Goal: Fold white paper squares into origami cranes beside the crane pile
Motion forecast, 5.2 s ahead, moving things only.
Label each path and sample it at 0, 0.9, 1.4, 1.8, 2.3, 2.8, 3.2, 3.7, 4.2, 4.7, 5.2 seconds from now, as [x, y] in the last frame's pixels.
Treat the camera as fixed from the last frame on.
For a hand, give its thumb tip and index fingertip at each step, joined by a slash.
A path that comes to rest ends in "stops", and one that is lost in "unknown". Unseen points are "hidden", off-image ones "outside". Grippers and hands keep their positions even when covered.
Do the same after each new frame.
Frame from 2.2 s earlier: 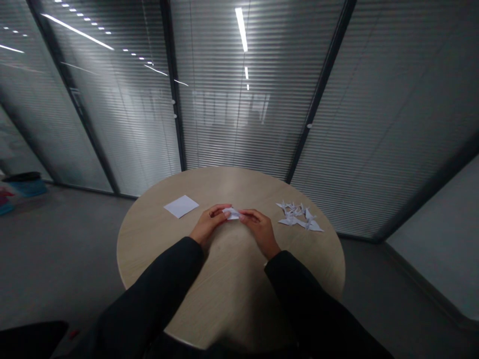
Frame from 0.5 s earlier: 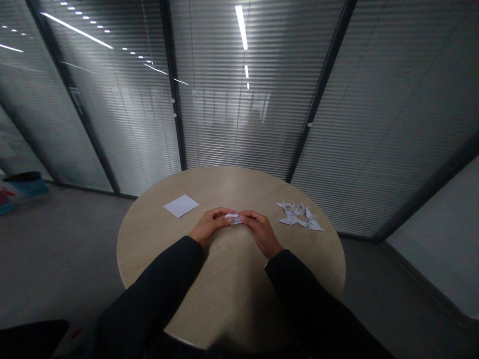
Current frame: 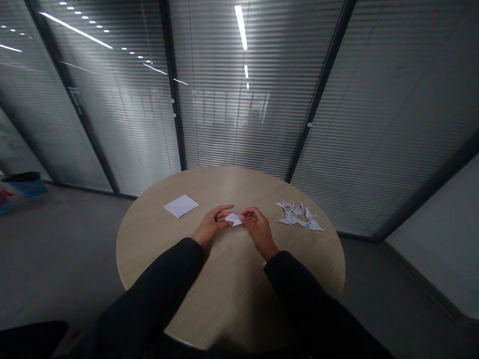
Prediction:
left hand: [235, 225]/[234, 208] [235, 218]/[232, 214] [233, 216]/[235, 218] [233, 215]/[232, 219] [231, 213]/[230, 216] [231, 217]/[234, 216] [233, 214]/[232, 216] [230, 212]/[232, 215] [231, 215]/[232, 218] [233, 217]/[233, 222] [237, 228]/[242, 220]
right hand: [239, 215]/[243, 214] [238, 217]/[239, 218] [235, 222]/[234, 215] [238, 219]/[236, 215] [237, 220]/[236, 216] [236, 220]/[235, 219] [237, 219]/[236, 219] [235, 220]/[236, 220] [233, 220]/[230, 224] [231, 222]/[233, 229] [239, 223]/[240, 226]

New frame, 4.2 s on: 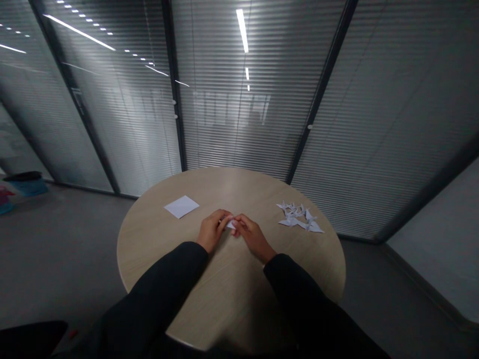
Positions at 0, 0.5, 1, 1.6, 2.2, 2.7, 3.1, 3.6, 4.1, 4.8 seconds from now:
partly folded white paper crane: [231, 224] [231, 227] [238, 227] [232, 218] [230, 222] [230, 227] [232, 221] [226, 214] [227, 218] [227, 218]
left hand: [231, 217]/[233, 220] [234, 218]/[233, 223] [237, 229]/[242, 221] [231, 218]/[233, 216] [231, 217]/[232, 220] [232, 219]/[232, 225] [235, 222]/[230, 222] [226, 211]/[221, 215] [228, 214]/[223, 215] [234, 221]/[227, 217]
right hand: [233, 222]/[231, 225] [232, 223]/[233, 230] [239, 224]/[240, 227] [239, 219]/[236, 215] [236, 222]/[234, 222] [234, 225]/[234, 226] [236, 221]/[240, 226] [230, 230]/[232, 233] stops

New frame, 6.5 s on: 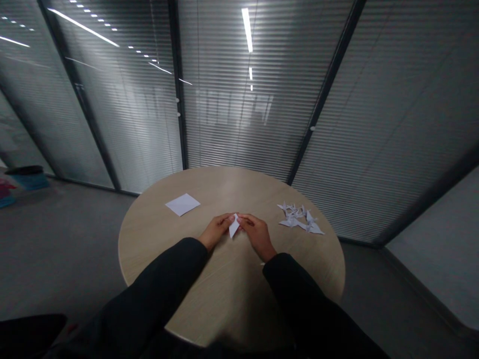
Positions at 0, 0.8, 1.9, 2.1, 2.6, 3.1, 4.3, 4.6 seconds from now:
left hand: [237, 218]/[239, 222] [233, 219]/[235, 223] [234, 212]/[239, 222] [240, 225]/[242, 223] [242, 224]/[239, 229] [242, 226]/[237, 217] [243, 235]/[239, 217] [244, 236]/[242, 223]
right hand: [238, 219]/[235, 216] [233, 228]/[229, 222] [240, 218]/[239, 221] [240, 217]/[239, 221] [242, 217]/[241, 221] [236, 221]/[238, 224] stops

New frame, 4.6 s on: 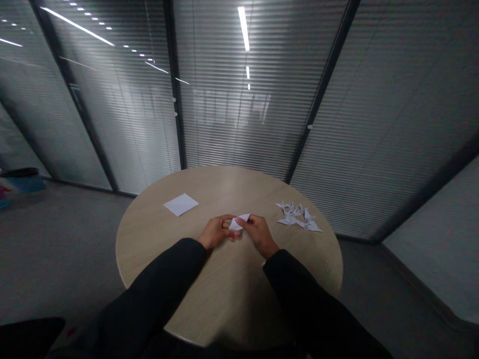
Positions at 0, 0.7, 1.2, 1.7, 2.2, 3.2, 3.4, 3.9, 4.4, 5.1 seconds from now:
partly folded white paper crane: [239, 222] [237, 228] [236, 229] [233, 222] [232, 227] [230, 227] [229, 228] [226, 226] [225, 226] [230, 219]
left hand: [243, 235]/[240, 222] [237, 221]/[234, 222] [238, 221]/[235, 223] [232, 215]/[228, 220] [239, 223]/[236, 218] [230, 211]/[228, 225] [230, 211]/[226, 225] [229, 209]/[224, 220] [224, 206]/[223, 218] [219, 215]/[229, 201]
right hand: [236, 219]/[236, 222] [234, 223]/[234, 224] [233, 226]/[244, 216] [233, 222]/[236, 230] [231, 228]/[230, 230] [227, 231]/[227, 237] [226, 234]/[224, 236] [226, 237]/[225, 234] [226, 242]/[222, 233] [230, 231]/[229, 225]

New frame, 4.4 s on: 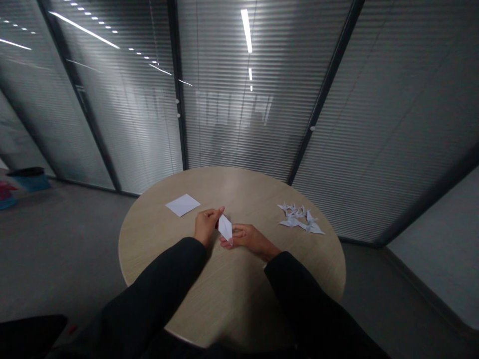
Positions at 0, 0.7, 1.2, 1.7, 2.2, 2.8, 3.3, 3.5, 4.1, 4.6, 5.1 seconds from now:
partly folded white paper crane: [225, 227] [231, 220] [236, 221] [237, 219] [237, 216] [228, 219] [227, 217] [230, 222] [235, 220] [236, 221] [238, 215]
left hand: [225, 207]/[224, 219] [220, 216]/[230, 202] [232, 221]/[239, 220] [232, 221]/[239, 219] [235, 224]/[239, 214] [233, 215]/[235, 219] [233, 214]/[231, 219] [236, 219]/[231, 221] [236, 219]/[235, 224] [238, 221]/[233, 227] [239, 222]/[240, 226]
right hand: [227, 243]/[223, 234] [231, 232]/[230, 226] [239, 220]/[236, 210] [240, 220]/[236, 209] [237, 223]/[237, 206] [229, 235]/[232, 211] [230, 230]/[231, 218] [234, 223]/[234, 225] [238, 221]/[238, 222] [238, 222]/[237, 225] [241, 219]/[238, 220]

